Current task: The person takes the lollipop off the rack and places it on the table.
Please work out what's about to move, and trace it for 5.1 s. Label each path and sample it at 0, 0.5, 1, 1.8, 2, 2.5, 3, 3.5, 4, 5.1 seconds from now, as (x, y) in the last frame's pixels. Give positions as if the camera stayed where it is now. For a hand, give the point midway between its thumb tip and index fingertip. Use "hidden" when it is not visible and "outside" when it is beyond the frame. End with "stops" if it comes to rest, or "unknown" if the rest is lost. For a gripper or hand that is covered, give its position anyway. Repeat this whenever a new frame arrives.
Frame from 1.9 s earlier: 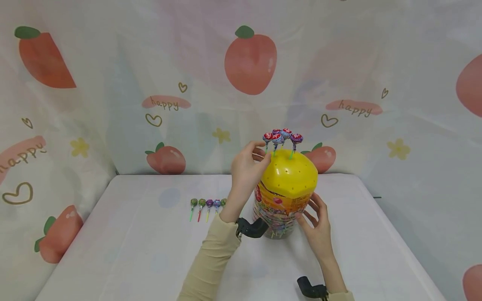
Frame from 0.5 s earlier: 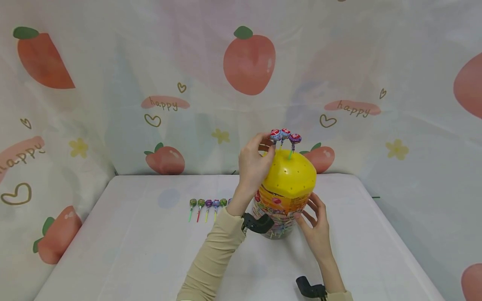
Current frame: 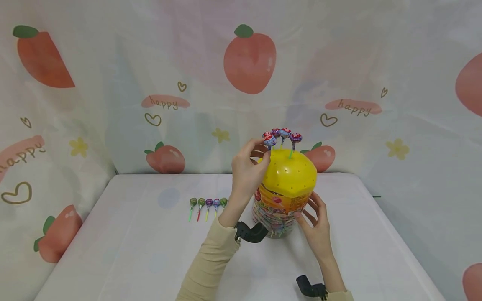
blue lollipop with green stick: (270, 142) (260, 160) (252, 181) (237, 202) (235, 206) (226, 215) (223, 221) (225, 224) (224, 224) hidden
left hand: (277, 147) (267, 165) (260, 186) (245, 208) (242, 212) (233, 220) (230, 226) (231, 228) (232, 229) (242, 210)

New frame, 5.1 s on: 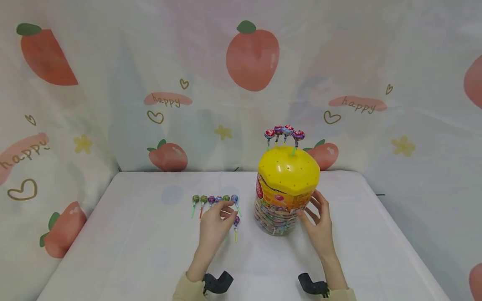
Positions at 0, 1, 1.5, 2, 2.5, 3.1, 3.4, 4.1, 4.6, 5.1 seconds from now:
purple lollipop with green stick: (298, 135) (298, 135) (298, 135) (298, 135) (298, 135) (299, 135) (300, 131) (283, 148) (268, 168) (252, 188)
left hand: (244, 208) (268, 176) (277, 165) (292, 148) (303, 144) (304, 144) (305, 140) (289, 157) (275, 176) (261, 196)

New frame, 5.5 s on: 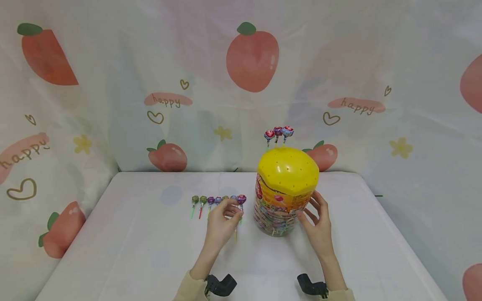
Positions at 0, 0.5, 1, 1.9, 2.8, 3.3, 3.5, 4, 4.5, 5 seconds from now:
purple lollipop with green stick: (241, 200) (228, 210) (218, 215) (217, 221) (217, 222) hidden hidden hidden hidden hidden
left hand: (250, 207) (237, 218) (227, 222) (224, 228) (224, 224) (230, 214) (233, 208) (246, 194) (260, 176) (271, 161)

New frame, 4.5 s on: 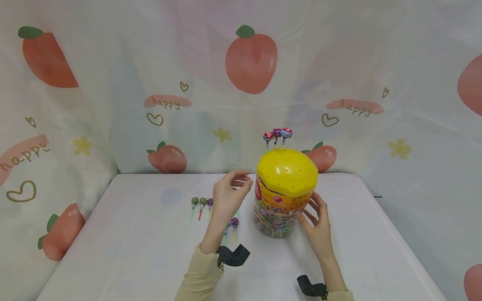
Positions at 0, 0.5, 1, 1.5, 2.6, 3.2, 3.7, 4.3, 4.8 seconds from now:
blue lollipop with yellow stick: (287, 133) (287, 133) (287, 133) (286, 133) (283, 128) (272, 143) (259, 168) (241, 189) (226, 201)
left hand: (259, 177) (270, 162) (285, 147) (292, 136) (294, 129) (282, 145) (267, 169) (251, 190) (236, 202)

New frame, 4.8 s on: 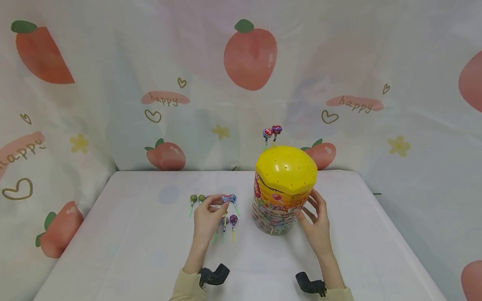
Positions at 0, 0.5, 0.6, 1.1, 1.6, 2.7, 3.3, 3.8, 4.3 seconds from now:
blue lollipop with yellow stick: (225, 199) (213, 206) (211, 209) (208, 216) (207, 219) stops
left hand: (235, 199) (221, 207) (220, 209) (217, 214) (216, 219) (214, 209) (218, 199) (228, 182) (239, 163)

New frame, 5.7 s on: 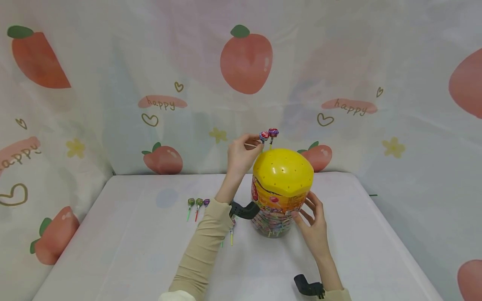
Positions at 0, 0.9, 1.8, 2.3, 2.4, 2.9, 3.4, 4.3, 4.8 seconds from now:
blue lollipop with green stick: (264, 136) (264, 136) (250, 147) (243, 163) (242, 169) (233, 189) (221, 203) (197, 218) (195, 223)
left hand: (270, 142) (271, 140) (258, 152) (251, 169) (250, 173) (242, 193) (230, 208) (205, 222) (203, 226)

